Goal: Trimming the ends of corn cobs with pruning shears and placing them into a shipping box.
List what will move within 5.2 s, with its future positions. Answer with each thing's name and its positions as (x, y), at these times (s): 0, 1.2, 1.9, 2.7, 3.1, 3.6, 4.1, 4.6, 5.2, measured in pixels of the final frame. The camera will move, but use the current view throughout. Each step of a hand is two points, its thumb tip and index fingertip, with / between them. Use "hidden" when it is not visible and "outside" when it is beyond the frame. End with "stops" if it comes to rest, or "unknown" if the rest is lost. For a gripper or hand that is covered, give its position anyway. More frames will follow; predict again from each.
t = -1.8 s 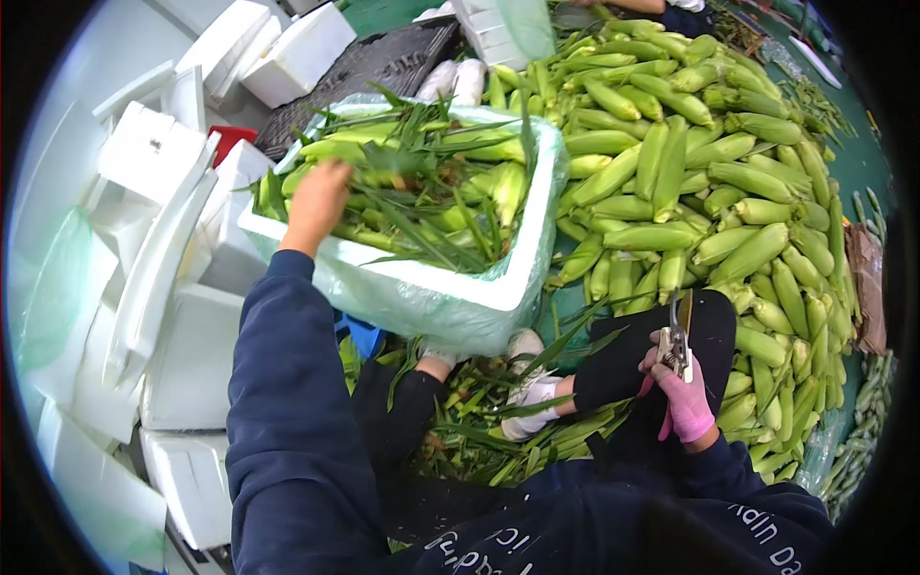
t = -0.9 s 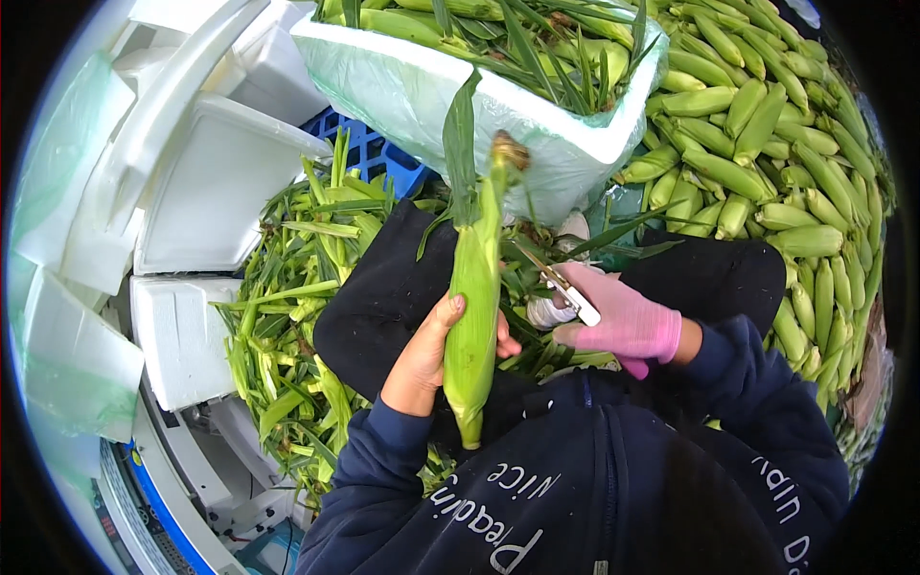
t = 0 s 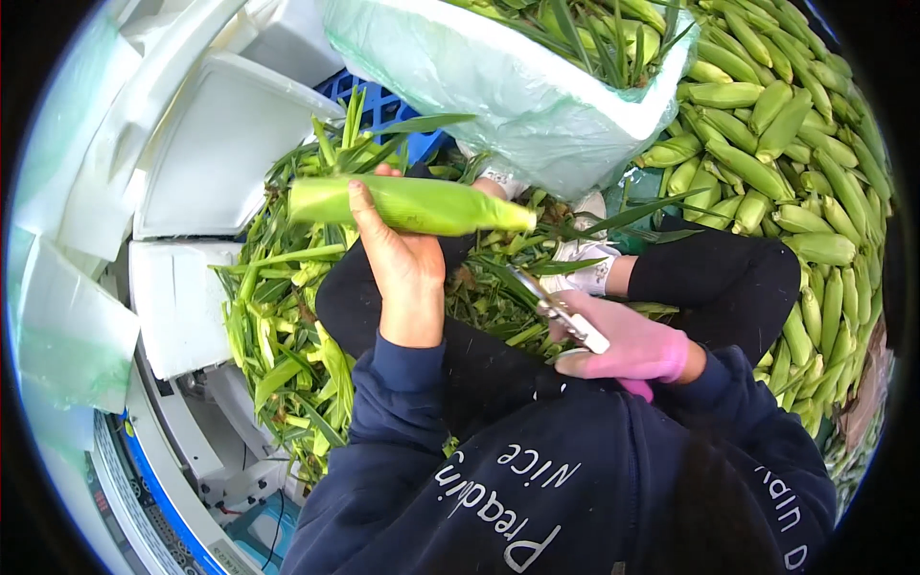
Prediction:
pruning shears with pink handles: (565, 316) (572, 350) (585, 293) (638, 293) (572, 255) (664, 250) (667, 252) (725, 235) (806, 274)
green corn cob: (402, 204) (401, 311) (406, 317) (472, 260) (521, 293) (583, 276) (621, 251) (655, 252) hidden
left hand: (351, 190)/(374, 176) (354, 259)/(430, 247) (390, 309)/(407, 280) (489, 257)/(478, 235) (568, 331)/(538, 237) (476, 230)/(471, 223) (627, 269)/(603, 277) (609, 212)/(616, 244) (434, 6)/(439, 4)
right hand: (568, 367)/(551, 316) (571, 409)/(540, 385) (590, 318)/(589, 285) (618, 337)/(613, 318) (565, 297)/(559, 273) (633, 280)/(625, 256) (643, 273)/(647, 241) (708, 251)/(684, 240) (801, 273)/(795, 259)

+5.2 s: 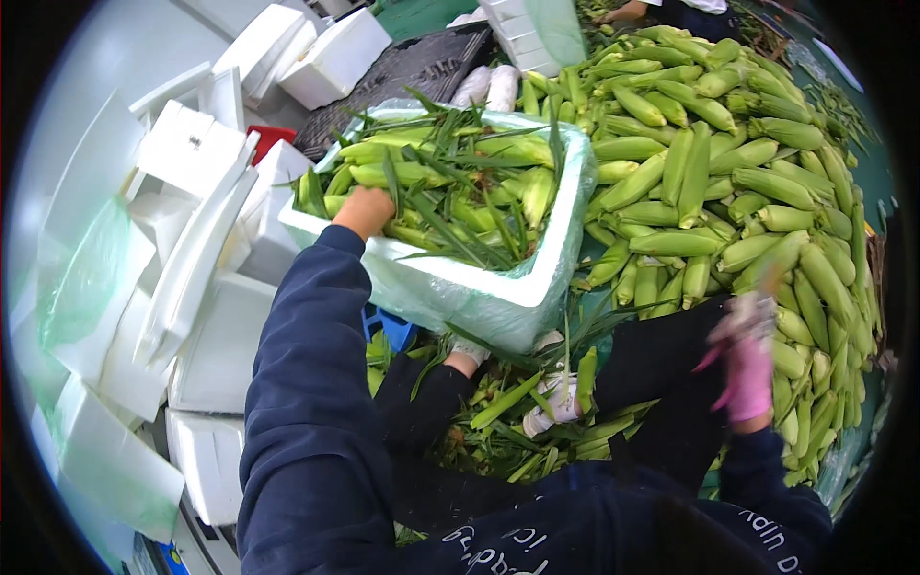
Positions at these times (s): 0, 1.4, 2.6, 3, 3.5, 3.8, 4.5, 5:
pruning shears with pink handles: (750, 319) (514, 415) (515, 414) (532, 440) (548, 394) (534, 426) (537, 412) (556, 389)
green corn cob: hidden (463, 480) (431, 411) (402, 465) (412, 476) (456, 441) (518, 442) (512, 416)
left hand: (386, 215)/(390, 211) (468, 473)/(487, 455) (369, 424)/(380, 417) (357, 423)/(389, 402) (370, 454)/(412, 439) (460, 439)/(472, 404) (531, 467)/(519, 419) (497, 418)/(480, 393)
right hand: (740, 324)/(738, 311) (524, 447)/(525, 440) (514, 439)/(513, 405) (550, 471)/(518, 466) (549, 431)/(538, 399) (541, 443)/(526, 443) (538, 433)/(525, 417) (538, 421)/(527, 399)

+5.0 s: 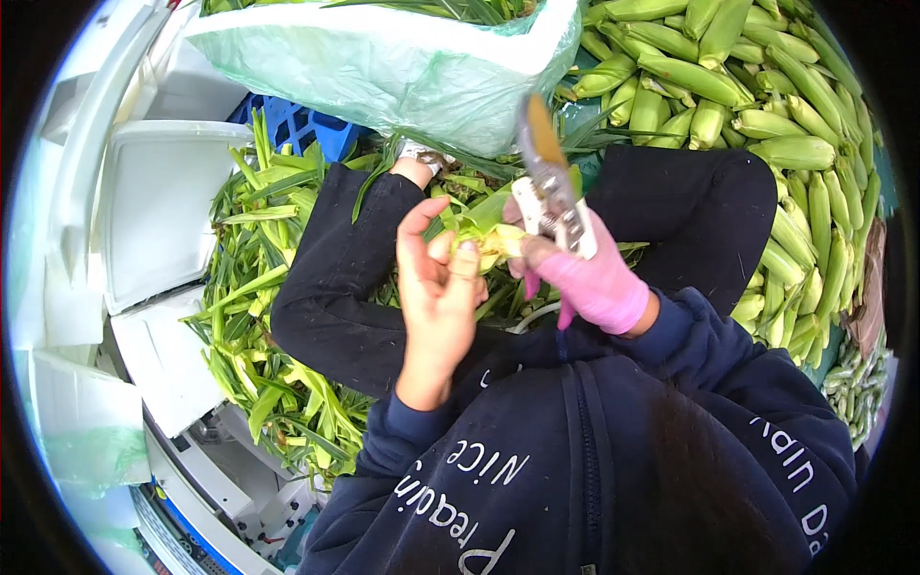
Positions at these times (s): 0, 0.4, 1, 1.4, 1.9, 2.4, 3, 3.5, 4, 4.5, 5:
pruning shears with pink handles: (553, 201) (661, 176) (721, 243) (649, 244) (569, 235) (485, 270) (488, 273) (477, 223) (512, 327) (515, 242) (505, 219)
green corn cob: (486, 237) (574, 214) (771, 168) (842, 156) stops
green corn cob: hidden hidden hidden hidden (430, 267) (426, 307) (303, 238) (365, 220) (343, 321) (371, 318) (472, 272)
left hand: (468, 241)/(439, 202) (445, 158)/(463, 143) outside (352, 19)/outside (404, 227)/(427, 217) (426, 294)/(448, 265) (231, 261)/(255, 231) (297, 241)/(320, 212) (282, 264)/(340, 225) (389, 328)/(365, 253) (497, 301)/(443, 201)
right hand: (529, 247)/(510, 213) (639, 210)/(621, 177) (694, 259)/(683, 244) (631, 268)/(619, 274) (556, 288)/(553, 242) (507, 307)/(474, 252) (495, 317)/(484, 269) (477, 264)/(476, 229) (535, 382)/(499, 350) (527, 276)/(513, 251) (500, 268)/(498, 274)

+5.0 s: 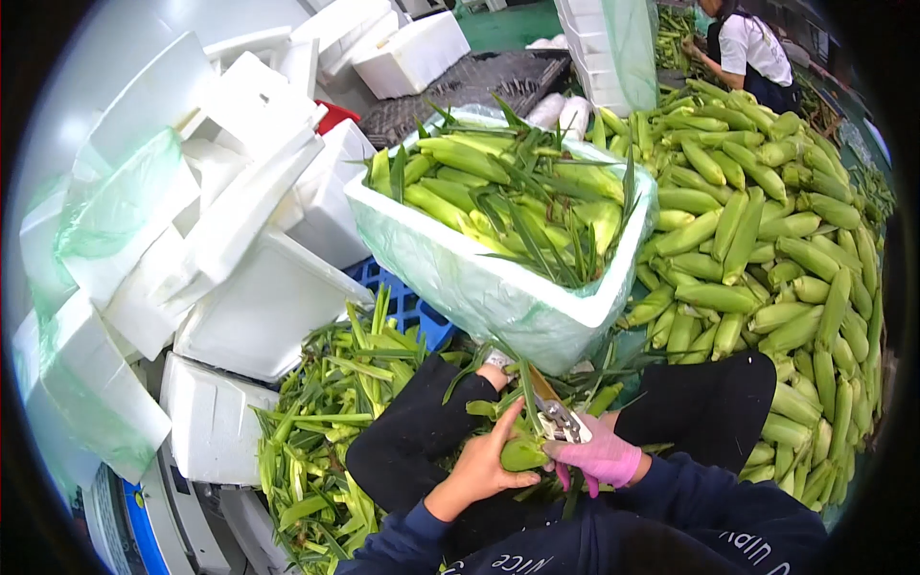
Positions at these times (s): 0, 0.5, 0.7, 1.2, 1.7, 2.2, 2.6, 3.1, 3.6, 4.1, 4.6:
pruning shears with pink handles: (555, 417) (670, 365) (649, 379) (686, 381) (850, 373) (721, 403) (647, 409) (596, 429) (561, 435) (566, 466) (578, 426)
green corn cob: (523, 453) (594, 397) (607, 386) (597, 423) (810, 330) (831, 305) stops
green corn cob: (604, 230) (604, 230) (604, 230) (604, 230) (604, 230) (582, 209) (499, 399) (524, 410) (505, 436) (496, 475) (416, 412)
left hand: (538, 473)/(514, 400) (493, 437)/(484, 424) (574, 420)/(558, 393) (584, 390)/(584, 352) (552, 233)/(558, 221) (577, 219)/(563, 202) (479, 419)/(525, 404) (536, 441)/(516, 405) (510, 471)/(486, 438) (495, 502)/(508, 460) (383, 398)/(397, 380)
right hand: (546, 448)/(544, 452) (646, 387)/(639, 376) (629, 400)/(631, 378) (672, 404)/(649, 384) (839, 371)/(835, 351) (706, 414)/(704, 393) (631, 432)/(621, 413) (592, 460)/(593, 405) (572, 457)/(566, 440) (567, 496)/(553, 468) (565, 456)/(563, 419)

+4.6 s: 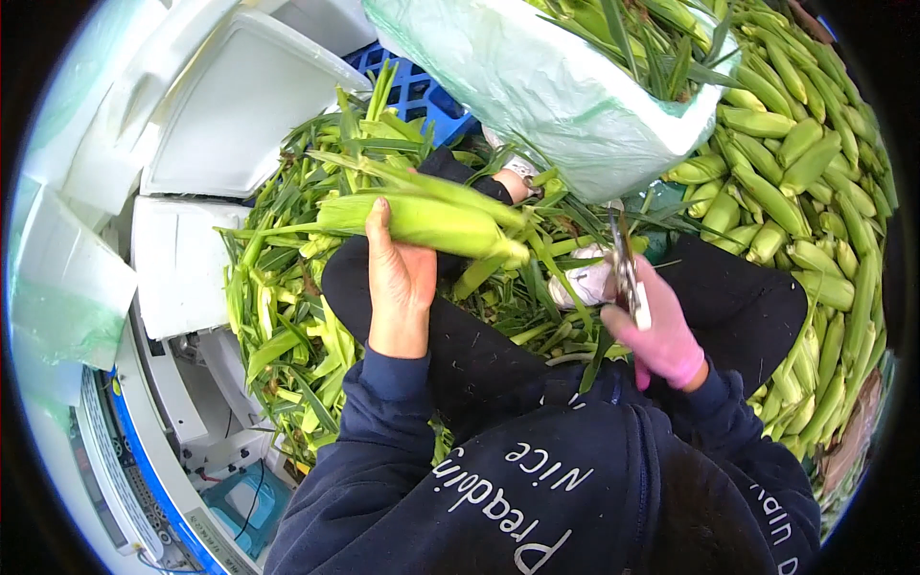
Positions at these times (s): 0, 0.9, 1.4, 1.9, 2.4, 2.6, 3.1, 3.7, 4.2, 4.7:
pruning shears with pink handles: (627, 280) (546, 367) (564, 219) (629, 270) (627, 291) (651, 279) (807, 325) (760, 325) (708, 300) (565, 306)
green corn cob: (420, 223) (451, 286) (446, 350) (490, 304) (566, 318) (568, 315) (732, 269) hidden hidden hidden
green corn cob: hidden hidden hidden hidden hidden hidden hidden hidden (323, 102) (456, 301)
left hand: (375, 202)/(395, 178) (408, 223)/(464, 208) (418, 290)/(485, 293) (529, 334)/(505, 268) (573, 360)/(571, 260) (588, 371)/(558, 249) (634, 170)/(644, 155) (578, 42)/(607, 36) (220, 12)/outside (449, 245)/(469, 252)
right hand: (606, 317)/(608, 266) (550, 390)/(530, 362) (566, 264)/(562, 237) (610, 311)/(594, 293) (607, 328)/(593, 289) (630, 321)/(606, 294) (795, 322)/(797, 292) (742, 332)/(749, 307) (686, 319)/(685, 279) (564, 360)/(552, 284)

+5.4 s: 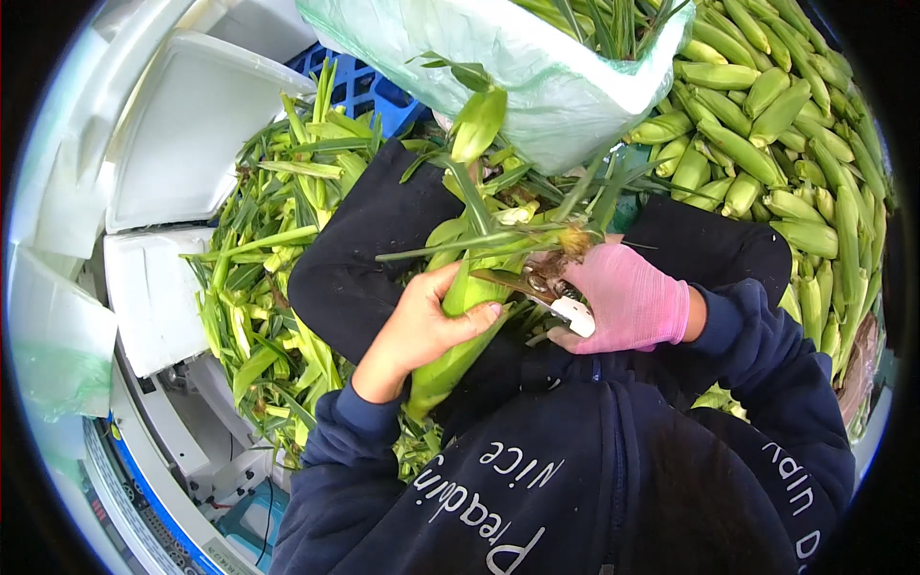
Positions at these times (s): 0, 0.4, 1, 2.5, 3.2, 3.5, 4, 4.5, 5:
pruning shears with pink handles: (551, 299) (564, 303) (615, 267) (560, 268) (614, 229) (646, 229) (755, 250) (857, 349) (791, 294)
green corn cob: (460, 328) (461, 343) (425, 311) (362, 367) (535, 274) (557, 269) (667, 257) hidden hidden
left hand: (496, 308)/(495, 272) (470, 357)/(499, 320) (396, 254)/(444, 244) (310, 345)/(390, 343) (551, 310)/(519, 242) (565, 308)/(551, 238) (575, 231)/(564, 226) (456, 18)/(455, 9) (491, 20)/(490, 14)
right hand: (557, 334)/(561, 290) (561, 355)/(557, 335) (590, 337)/(563, 272) (557, 274)/(551, 273) (583, 288)/(569, 256) (614, 282)/(591, 254) (731, 275)/(720, 247) (831, 330)/(848, 320) (777, 288)/(773, 278)

